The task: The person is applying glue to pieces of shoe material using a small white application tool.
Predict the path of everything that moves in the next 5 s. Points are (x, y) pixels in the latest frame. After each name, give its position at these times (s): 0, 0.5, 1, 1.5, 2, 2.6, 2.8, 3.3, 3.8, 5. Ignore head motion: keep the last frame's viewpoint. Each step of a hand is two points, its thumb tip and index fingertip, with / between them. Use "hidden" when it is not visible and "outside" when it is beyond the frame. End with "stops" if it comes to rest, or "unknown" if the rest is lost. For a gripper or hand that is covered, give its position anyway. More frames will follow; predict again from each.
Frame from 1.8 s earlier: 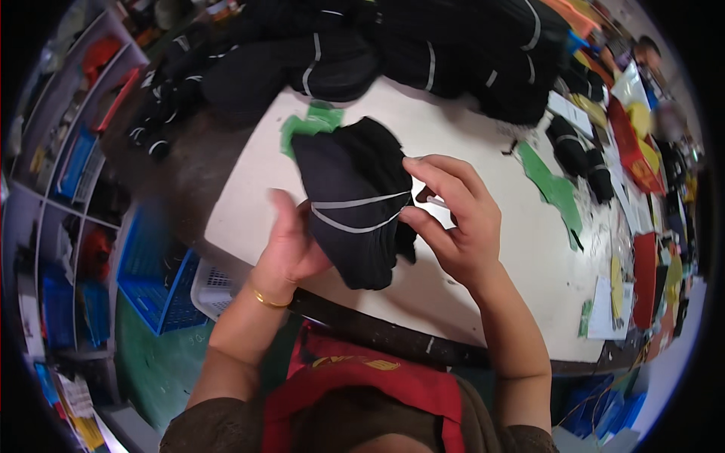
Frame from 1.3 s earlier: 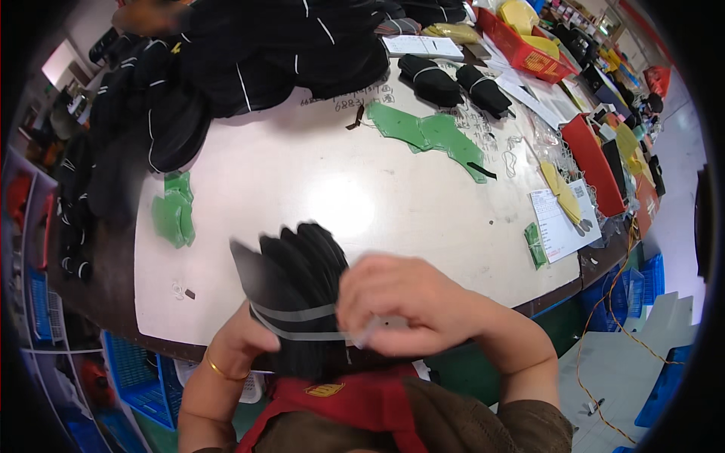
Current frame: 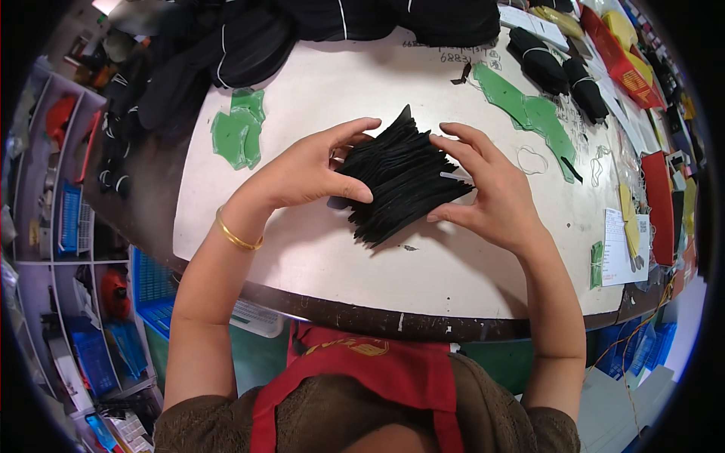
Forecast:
white pen-like tool: (453, 177) (450, 175) (447, 198) (403, 185) (393, 201) (394, 206) (412, 215) (437, 218) (439, 222) (463, 265)
stack of black shoe pieces: (397, 183) (393, 182) (397, 191) (382, 180) (376, 187) (383, 188) (384, 191) (395, 209) (394, 211) (381, 206)
smaller stack of black shoe pieces: hidden hidden hidden hidden hidden hidden hidden (362, 80) (366, 109) (366, 109)
left hand: (371, 207)/(373, 121) (374, 172)/(381, 131) (374, 153)/(380, 123) (355, 161)/(367, 122) (370, 151)/(376, 119) (390, 166)/(396, 127) (392, 161)/(389, 126) (348, 73)/(325, 65) (331, 47)/(318, 36) (359, 240)/(373, 174)
right hand: (435, 213)/(438, 139) (432, 207)/(441, 151) (429, 217)/(438, 168) (412, 212)/(417, 156) (402, 215)/(411, 172) (405, 216)/(419, 177) (406, 226)/(421, 178) (412, 231)/(428, 187) (416, 235)/(428, 190) (447, 263)/(454, 241)

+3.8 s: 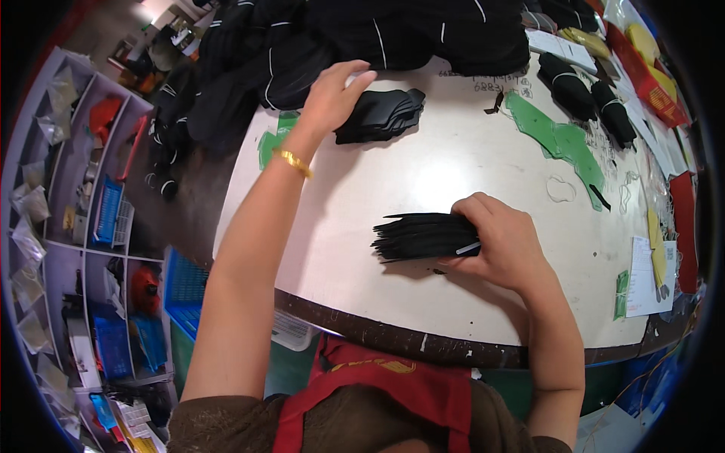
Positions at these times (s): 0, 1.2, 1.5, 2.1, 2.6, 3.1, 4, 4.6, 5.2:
white pen-like tool: (468, 248) (488, 290) (489, 293) (613, 150) (566, 127) (581, 112) (464, 265) (461, 270) (475, 259)
green slotted template: (566, 142) (566, 142) (566, 142) (566, 142) (562, 144) (583, 153) (414, 294) (412, 292) (417, 289)
stack of black shoe pieces: (425, 236) (413, 230) (418, 197) (402, 206) stops
black shoe piece: hidden hidden hidden hidden (387, 243) (405, 248) hidden hidden hidden
left hand: (371, 76)/(359, 65) (392, 261)/(407, 199) (395, 230)/(414, 131) (408, 284)/(396, 217) (365, 264)/(373, 244) (400, 283)/(414, 259) (404, 326)/(410, 313) (408, 325)/(414, 309) (407, 319)/(420, 302)
right hand: (445, 259)/(459, 217) (472, 288)/(480, 267) (481, 294)/(491, 281) (600, 150)/(594, 150) (575, 161)/(564, 129) (583, 137)/(588, 125) (446, 266)/(447, 261) (445, 269)/(448, 264) (461, 286)/(463, 267)

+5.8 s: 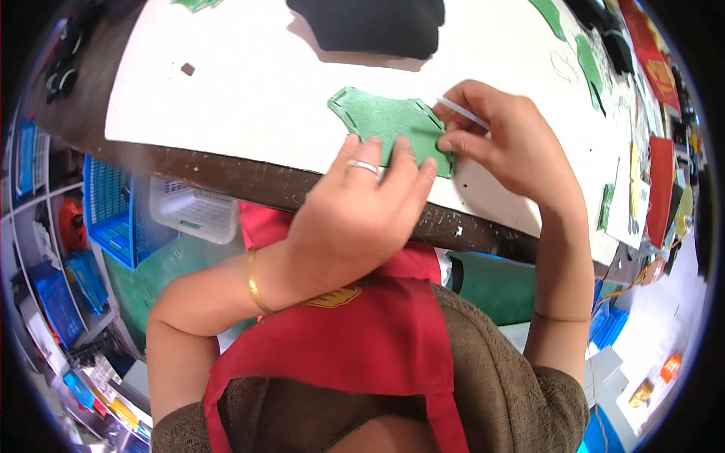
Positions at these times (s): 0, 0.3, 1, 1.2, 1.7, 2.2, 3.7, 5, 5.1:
white pen-like tool: (462, 112) (476, 119) (389, 94) (377, 58) (356, 55) (499, 78) (605, 93) (460, 97) (459, 97)
green slotted template: (392, 128) (395, 130) (393, 139) (392, 126) (391, 128) (393, 124) (552, 85) (391, 131) (391, 131)
black shoe piece: hidden hidden hidden hidden hidden hidden (530, 118) (535, 93) (535, 93)
left hand: (393, 194)/(418, 158) (416, 215)/(430, 170) (436, 216)/(425, 172) (424, 196)/(425, 167) (426, 198)/(431, 166) (425, 192)/(432, 158) (359, 21)/(381, 1) (376, 184)/(396, 157) (378, 184)/(399, 155)
right hand: (449, 140)/(448, 114) (478, 76)/(472, 80) (360, 110)/(368, 104) (342, 80)/(353, 77) (317, 96)/(344, 82) (462, 59)/(463, 73) (583, 84)/(571, 77) (449, 130)/(447, 110) (449, 130)/(448, 111)

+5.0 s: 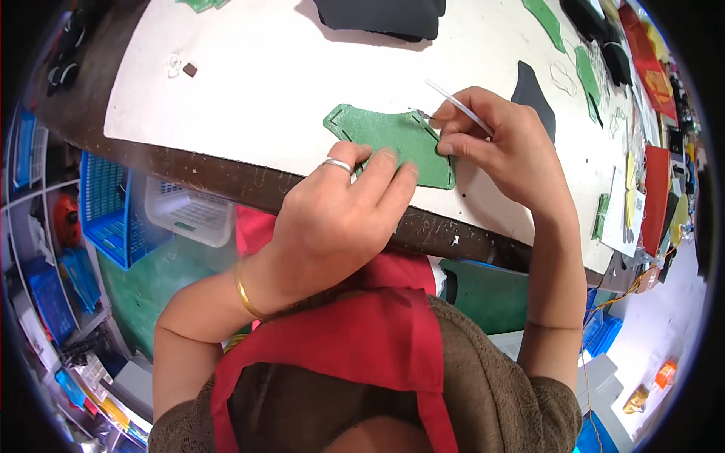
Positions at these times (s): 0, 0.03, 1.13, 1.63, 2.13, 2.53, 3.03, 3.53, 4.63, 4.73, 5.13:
white pen-like tool: (460, 106) (459, 106) (372, 70) (491, 116) (464, 118) (520, 110) (569, 106) (458, 97) (440, 102) (440, 101) (443, 111)
green slotted template: (391, 139) (391, 139) (390, 141) (390, 139) (389, 140) (415, 128) (528, 104) (413, 135) (391, 130) (394, 130) (375, 127)
black shoe piece: hidden hidden hidden hidden hidden hidden (383, 38) (355, 126) hidden hidden hidden
left hand: (374, 192)/(395, 165) (376, 191)/(399, 163) (418, 219)/(426, 179) (418, 216)/(431, 178) (396, 203)/(416, 177) (381, 156)/(395, 145) (334, 52)/(358, 17) (373, 200)/(381, 182) (383, 188)/(408, 157) (389, 194)/(413, 159) (422, 223)/(420, 179)
right hand: (448, 139)/(447, 120) (449, 139)/(447, 121) (335, 86)/(346, 80) (455, 110)/(452, 114) (464, 118)/(447, 120) (430, 111)/(435, 96) (557, 94)/(550, 91) (427, 109)/(427, 103) (430, 141)/(435, 110) (438, 125)/(444, 99) (383, 133)/(396, 132)

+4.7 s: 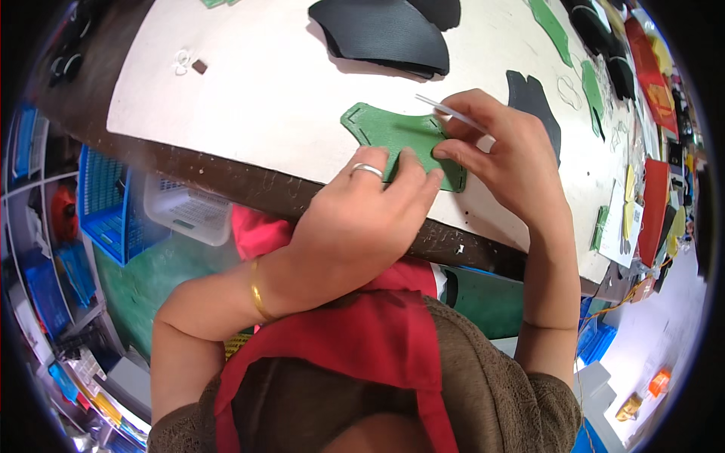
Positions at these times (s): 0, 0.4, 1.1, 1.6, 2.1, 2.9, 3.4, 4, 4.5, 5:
white pen-like tool: (451, 112) (456, 124) (513, 97) (538, 200) (560, 106) (462, 131) (449, 131) (529, 117) (419, 115) (525, 120)
green slotted template: (404, 139) (385, 135) (404, 140) (401, 144) (510, 128) (421, 159) (417, 157) (418, 152) (403, 158) (418, 153)
left hand: (397, 202)/(422, 168) (428, 231)/(428, 189) (428, 216)/(440, 179) (418, 204)/(435, 175) (398, 113)/(415, 90) (391, 215)/(403, 195) (396, 213)/(416, 188) (418, 230)/(438, 190) (433, 246)/(445, 203) (436, 234)/(450, 196)
right hand: (447, 136)/(454, 111) (397, 144)/(407, 142) (463, 83)/(458, 93) (484, 172)/(489, 186) (530, 105)/(523, 105) (441, 133)/(443, 124) (440, 145)/(445, 124) (494, 121)/(496, 113) (376, 132)/(389, 127) (487, 101)/(478, 109)

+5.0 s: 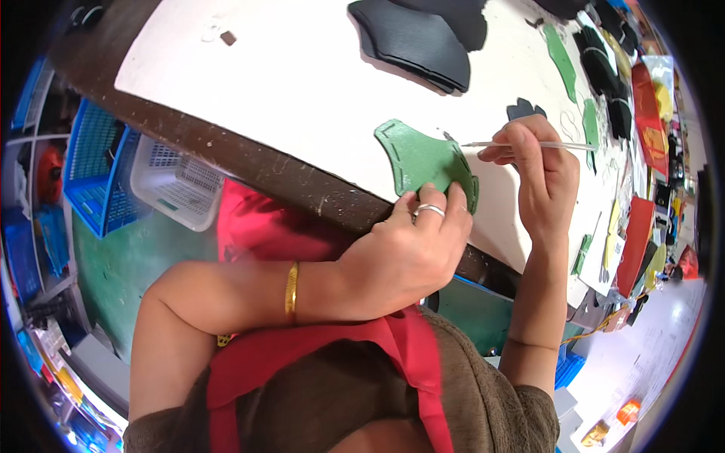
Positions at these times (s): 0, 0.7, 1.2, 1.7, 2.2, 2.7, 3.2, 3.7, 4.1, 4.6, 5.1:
white pen-like tool: (532, 144) (475, 120) (581, 150) (583, 137) (456, 135) (466, 128) (534, 145) (413, 76) (520, 133) (522, 187) (565, 133)
green slotted template: (426, 161) (426, 163) (540, 151) (524, 159) (420, 157) (417, 153) (419, 154) (418, 155) (416, 152) (414, 154) (524, 141)
black shoe piece: hidden hidden (521, 156) (538, 134) (538, 134) (538, 134) (538, 134) (538, 134) (538, 134) (538, 134) hidden
black shoe piece: hidden hidden (435, 49) (443, 133) (368, 129) hidden hidden hidden hidden hidden (499, 139)
left hand: (434, 240)/(451, 205) (418, 217)/(438, 203) (381, 56)/(404, 47) (395, 150)/(420, 137) (384, 207)/(402, 182) (387, 207)/(408, 184) (414, 229)/(434, 191) (426, 235)/(441, 197) (431, 233)/(446, 198) (419, 214)/(438, 191) (413, 102)/(426, 87)
right hand: (501, 122)/(490, 128) (475, 137)/(471, 135) (567, 145)/(561, 142) (543, 139)/(534, 129) (430, 136)/(437, 127) (444, 156)/(449, 127) (485, 124)/(483, 118) (367, 97)/(391, 94) (482, 111)/(476, 118) (510, 171)/(499, 178) (547, 128)/(538, 130)

